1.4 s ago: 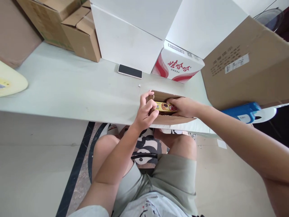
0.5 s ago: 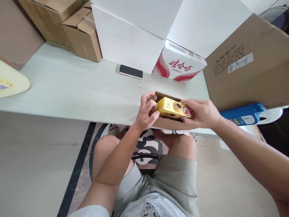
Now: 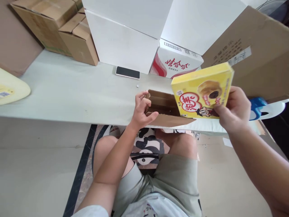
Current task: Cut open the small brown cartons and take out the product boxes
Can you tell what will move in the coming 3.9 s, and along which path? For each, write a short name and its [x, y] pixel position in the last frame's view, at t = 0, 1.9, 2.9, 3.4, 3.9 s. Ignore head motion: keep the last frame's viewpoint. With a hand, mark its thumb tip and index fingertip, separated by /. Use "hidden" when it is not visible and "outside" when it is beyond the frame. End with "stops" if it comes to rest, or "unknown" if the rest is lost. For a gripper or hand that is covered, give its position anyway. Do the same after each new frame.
small brown carton: [167, 112] [165, 104] [165, 104] [167, 103] [170, 92]
yellow snack box: [202, 92] [175, 56] [190, 66] [216, 90] [214, 114]
right hand: [209, 104]/[214, 93] [197, 53]/[188, 57] [210, 73]/[205, 71] [223, 98]/[220, 100] [216, 120]/[219, 120]

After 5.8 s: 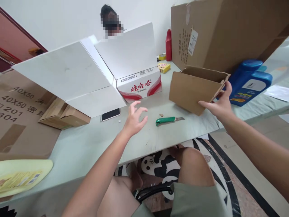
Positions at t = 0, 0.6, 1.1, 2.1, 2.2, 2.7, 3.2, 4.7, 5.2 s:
small brown carton: [196, 89] [185, 79] [171, 74] stops
small brown carton: [75, 117] [75, 117] [75, 117] [73, 119] [76, 118] [74, 118] [71, 120] [127, 128] [126, 128]
left hand: [146, 116]/[147, 112] [130, 134]/[131, 136] [123, 132]/[126, 135] [73, 155]/[77, 157] [71, 157]/[75, 161] [75, 155]/[76, 163] [76, 155]/[77, 161] [107, 136]/[107, 135] [108, 135]/[106, 133]
right hand: [197, 103]/[220, 82] [182, 96]/[184, 98] unknown

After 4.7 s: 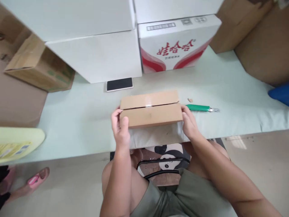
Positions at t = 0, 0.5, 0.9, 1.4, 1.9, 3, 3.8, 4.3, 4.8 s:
small brown carton: [151, 108] [157, 105] [163, 112] [151, 126] [142, 121] [138, 124] [139, 125] [142, 124] [139, 133]
green utility knife: [201, 108] [193, 109] [242, 105] [226, 101] [205, 95] [200, 110] [194, 113] [222, 102] [243, 94]
left hand: [127, 116]/[123, 112] [126, 114]/[121, 110] [129, 120]/[126, 114] [134, 127]/[134, 120] [133, 127]/[134, 120] [134, 128]/[134, 120] [134, 128]/[134, 120] [135, 128]/[134, 119] [132, 129]/[138, 124]
right hand: [182, 113]/[175, 107] [198, 111]/[193, 105] [231, 115]/[235, 105] unknown

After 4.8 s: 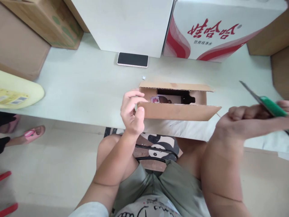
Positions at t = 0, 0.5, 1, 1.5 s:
green utility knife: [269, 104] [206, 103] hidden hidden
left hand: [142, 107]/[147, 105] [144, 114]/[142, 122] [144, 114]/[145, 123] [119, 94]/[123, 102]
right hand: outside/[265, 108] [204, 110]/[202, 100] [218, 109]/[210, 103] [205, 107]/[204, 100]

